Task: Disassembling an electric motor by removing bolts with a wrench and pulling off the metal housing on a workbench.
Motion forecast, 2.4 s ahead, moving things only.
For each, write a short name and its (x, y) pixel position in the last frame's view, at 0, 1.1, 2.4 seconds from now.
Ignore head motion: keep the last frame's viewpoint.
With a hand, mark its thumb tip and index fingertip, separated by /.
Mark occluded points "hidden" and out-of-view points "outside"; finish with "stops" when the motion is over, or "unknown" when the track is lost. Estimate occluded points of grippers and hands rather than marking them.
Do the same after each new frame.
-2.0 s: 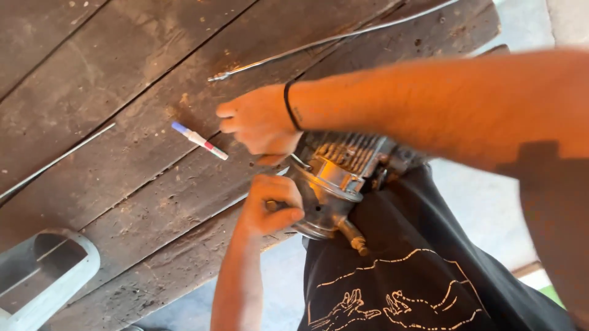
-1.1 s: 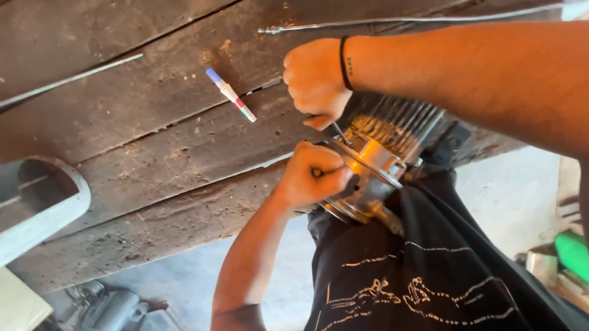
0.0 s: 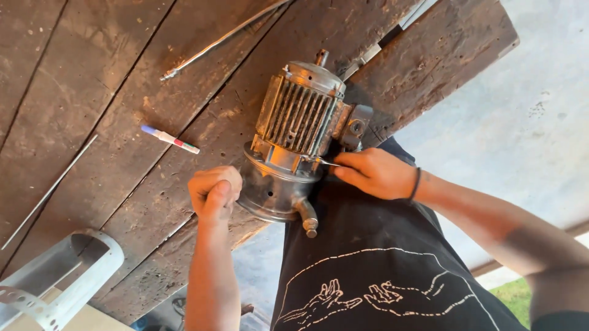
electric motor with steel housing: (293, 143) (275, 154) (226, 151)
metal wrench: (331, 165) (330, 172) (335, 134)
left hand: (229, 184)/(227, 207) (243, 179)/(233, 199) (211, 161)/(221, 187)
right hand: (338, 168)/(340, 171) (333, 177)/(348, 178) (328, 168)/(324, 146)

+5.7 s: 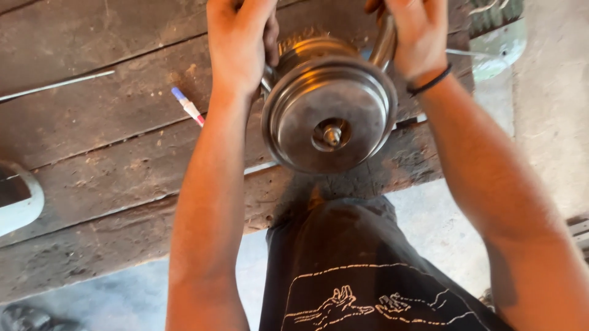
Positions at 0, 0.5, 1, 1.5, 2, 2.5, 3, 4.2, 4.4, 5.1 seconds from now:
electric motor with steel housing: (324, 97) (320, 103) (343, 74) (356, 130) (366, 215) (294, 132) (279, 120) (274, 125) (277, 135) (266, 133)
metal wrench: hidden outside (422, 21) (437, 46) (386, 90) (278, 35) (269, 32) (403, 104) (327, 98) (321, 101)
left hand: outside/(267, 45) outside/(260, 39) (286, 1)/outside (304, 119)/(306, 120) (281, 182)/(287, 174) (222, 115)/(222, 106) (214, 112)/(220, 104) (197, 138)/(202, 134) (276, 100)/(264, 68) (273, 116)/(285, 100)
right hand: outside/(375, 1) outside/(366, 16) outside/(376, 17) (410, 54)/(393, 83) (360, 98)/(354, 105) (269, 51)/(271, 52) (273, 41)/(264, 44) (452, 83)/(393, 112) (389, 66)/(350, 82) (367, 85)/(328, 105)

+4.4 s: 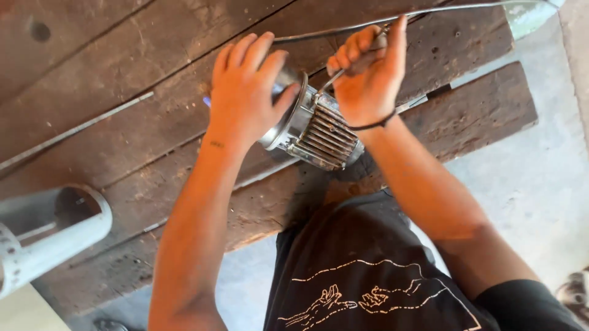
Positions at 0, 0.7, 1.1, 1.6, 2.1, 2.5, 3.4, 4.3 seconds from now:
electric motor with steel housing: (302, 120) (291, 118) (297, 118) (292, 116) (290, 115) (292, 116) (295, 112) (312, 111)
metal wrench: (345, 70) (339, 74) (335, 63) (341, 60) (343, 67) (345, 66) (332, 61) (343, 66)
left hand: (296, 85)/(282, 56) (295, 100)/(304, 80) (302, 111)/(307, 67) (319, 113)/(304, 77) (320, 118)/(308, 80) (329, 117)/(311, 81) (309, 79)/(307, 89) (302, 80)/(317, 77)
right hand: (404, 23)/(366, 50) (383, 46)/(347, 76) (381, 20)/(350, 39) (384, 26)/(355, 60) (387, 41)/(357, 70) (392, 27)/(359, 62) outside/(368, 27) (405, 23)/(386, 40)

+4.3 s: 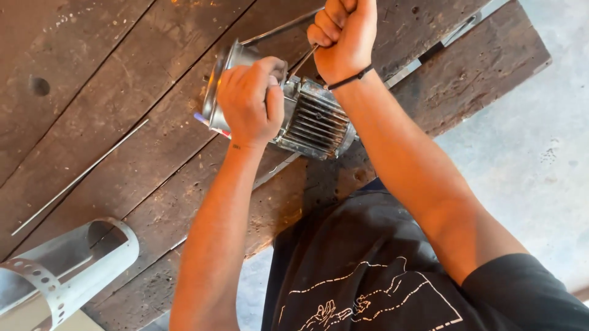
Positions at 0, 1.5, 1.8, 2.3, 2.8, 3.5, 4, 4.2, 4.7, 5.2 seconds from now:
electric motor with steel housing: (287, 106) (272, 106) (272, 106) (277, 110) (271, 135) (275, 137) (271, 141) (270, 139) (262, 130) (262, 134)
metal wrench: (311, 52) (307, 54) (301, 54) (312, 142) (307, 160) (278, 179) (276, 175) (263, 186) (241, 180) (295, 172)
left hand: (268, 77)/(284, 70) (260, 83)/(273, 78) (245, 70)/(228, 44) (241, 76)/(230, 39) (227, 126)/(206, 93) (227, 130)/(209, 102) (223, 132)/(208, 102) (222, 130)/(207, 102) (221, 125)/(209, 97) (218, 123)/(209, 95)
right hand: outside/(349, 14) outside/(342, 9) outside/(336, 2) (349, 145)/(346, 150) (368, 159)/(357, 174) (299, 189)/(313, 201) (303, 171)/(314, 188) (278, 205)/(296, 208) (253, 231)/(287, 203) (291, 203)/(300, 206)

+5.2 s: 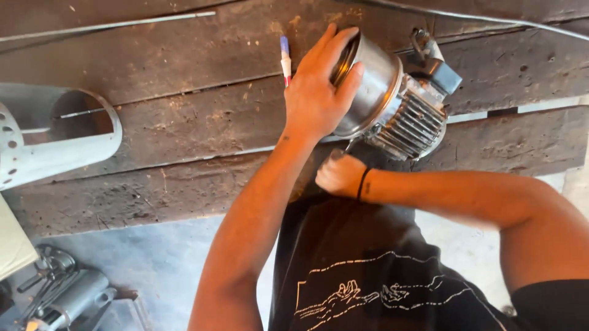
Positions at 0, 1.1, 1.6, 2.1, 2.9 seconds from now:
electric motor with steel housing: (391, 99) (394, 108) (382, 99) (366, 101) (472, 188)
metal wrench: (345, 151) (358, 164) (460, 151) hidden hidden
left hand: (360, 63)/(355, 28) (365, 67)/(357, 31) (325, 121)/(292, 70) (296, 70)/(310, 49) (463, 223)/(480, 170)
right hand: (324, 177)/(333, 184) (333, 225)/(349, 218) (431, 137)/(436, 143) (365, 58)/(378, 48) (542, 195)/(506, 159)

